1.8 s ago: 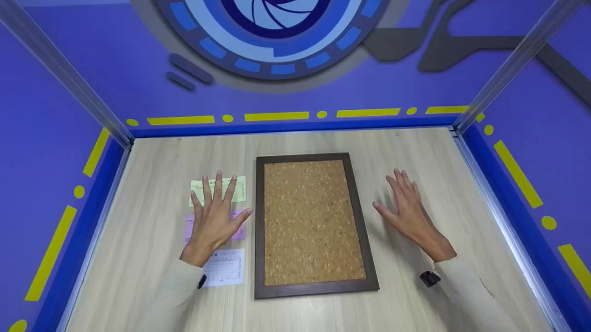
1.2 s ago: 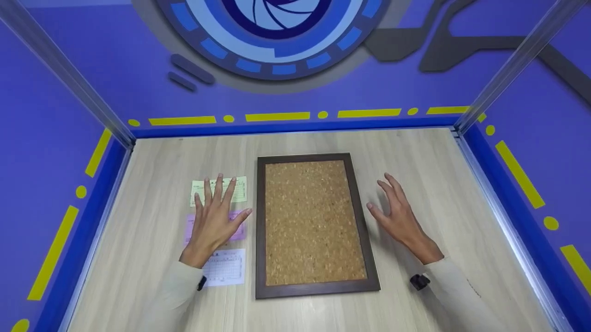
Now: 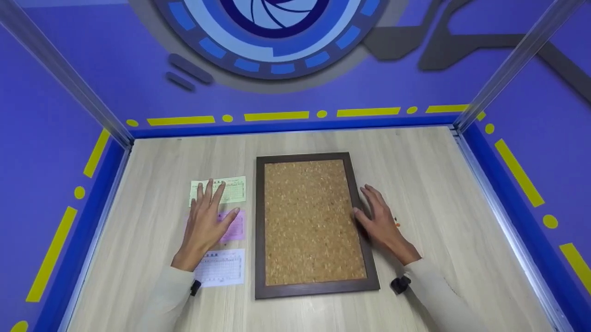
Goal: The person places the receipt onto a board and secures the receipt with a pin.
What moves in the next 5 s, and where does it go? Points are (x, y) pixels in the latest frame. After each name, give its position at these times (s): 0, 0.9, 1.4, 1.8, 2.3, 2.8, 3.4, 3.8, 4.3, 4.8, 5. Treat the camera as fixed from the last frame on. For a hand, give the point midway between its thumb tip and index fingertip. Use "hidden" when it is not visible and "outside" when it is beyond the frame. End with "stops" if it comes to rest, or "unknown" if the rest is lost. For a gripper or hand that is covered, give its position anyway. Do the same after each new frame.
left hand: (234, 200) (220, 196) (207, 193) (201, 191) (199, 191) stops

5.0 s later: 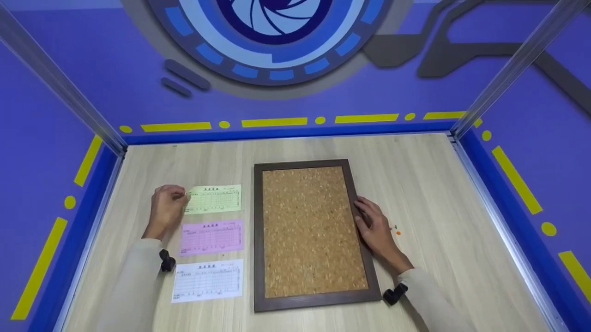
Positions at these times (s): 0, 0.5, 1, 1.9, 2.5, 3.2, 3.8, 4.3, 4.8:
light green receipt: (212, 199) (208, 198) (206, 198) (204, 194) (204, 191) (205, 190) (210, 189) (215, 190) (223, 189)
left hand: (191, 198) (185, 196) (184, 195) (179, 195) (180, 194) (181, 192) (185, 191) (191, 190) (198, 189)

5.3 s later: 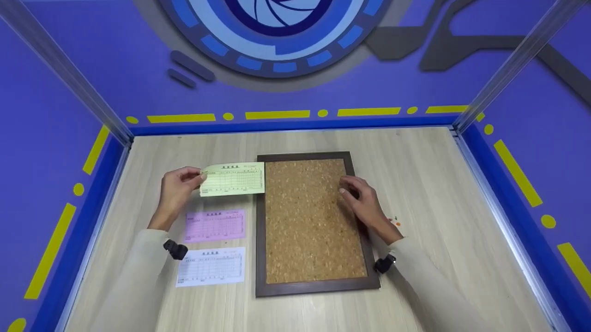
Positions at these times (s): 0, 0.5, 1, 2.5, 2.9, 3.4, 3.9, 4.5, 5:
light green receipt: (233, 179) (239, 178) (246, 176) (268, 176) (273, 176) (284, 174) (295, 175) (300, 180) (305, 179)
left hand: (209, 178) (216, 177) (221, 175) (244, 175) (248, 176) (259, 174) (271, 175) (277, 180) (282, 179)
right hand: (344, 188) (327, 189) (314, 190) (302, 189) (306, 189) (316, 186) (326, 187) (332, 192) (336, 192)

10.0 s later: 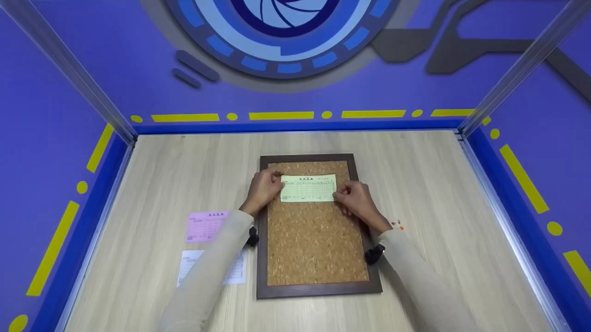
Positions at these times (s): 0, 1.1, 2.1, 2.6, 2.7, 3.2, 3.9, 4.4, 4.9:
left hand: (285, 180) (290, 185) (287, 191) stops
right hand: (340, 199) (341, 199) (341, 199) (341, 200) (341, 200) (340, 200) (343, 200) (355, 200) (370, 203)

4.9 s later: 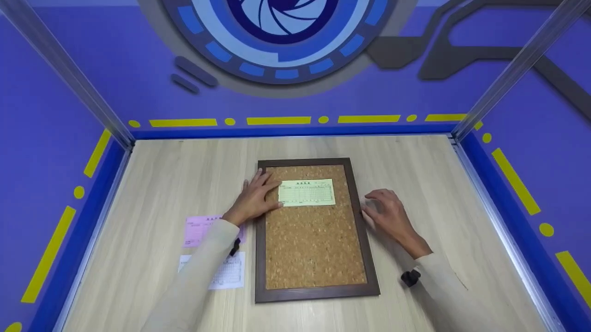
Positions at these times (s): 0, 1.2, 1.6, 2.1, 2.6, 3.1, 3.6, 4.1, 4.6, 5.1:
small green push pin: hidden hidden hidden hidden hidden hidden (397, 220) (398, 220) (388, 207) (374, 199)
right hand: (367, 206) (391, 224) (395, 228) (397, 228) (397, 228) (398, 228) (402, 225) (401, 222) (392, 214) (377, 202)

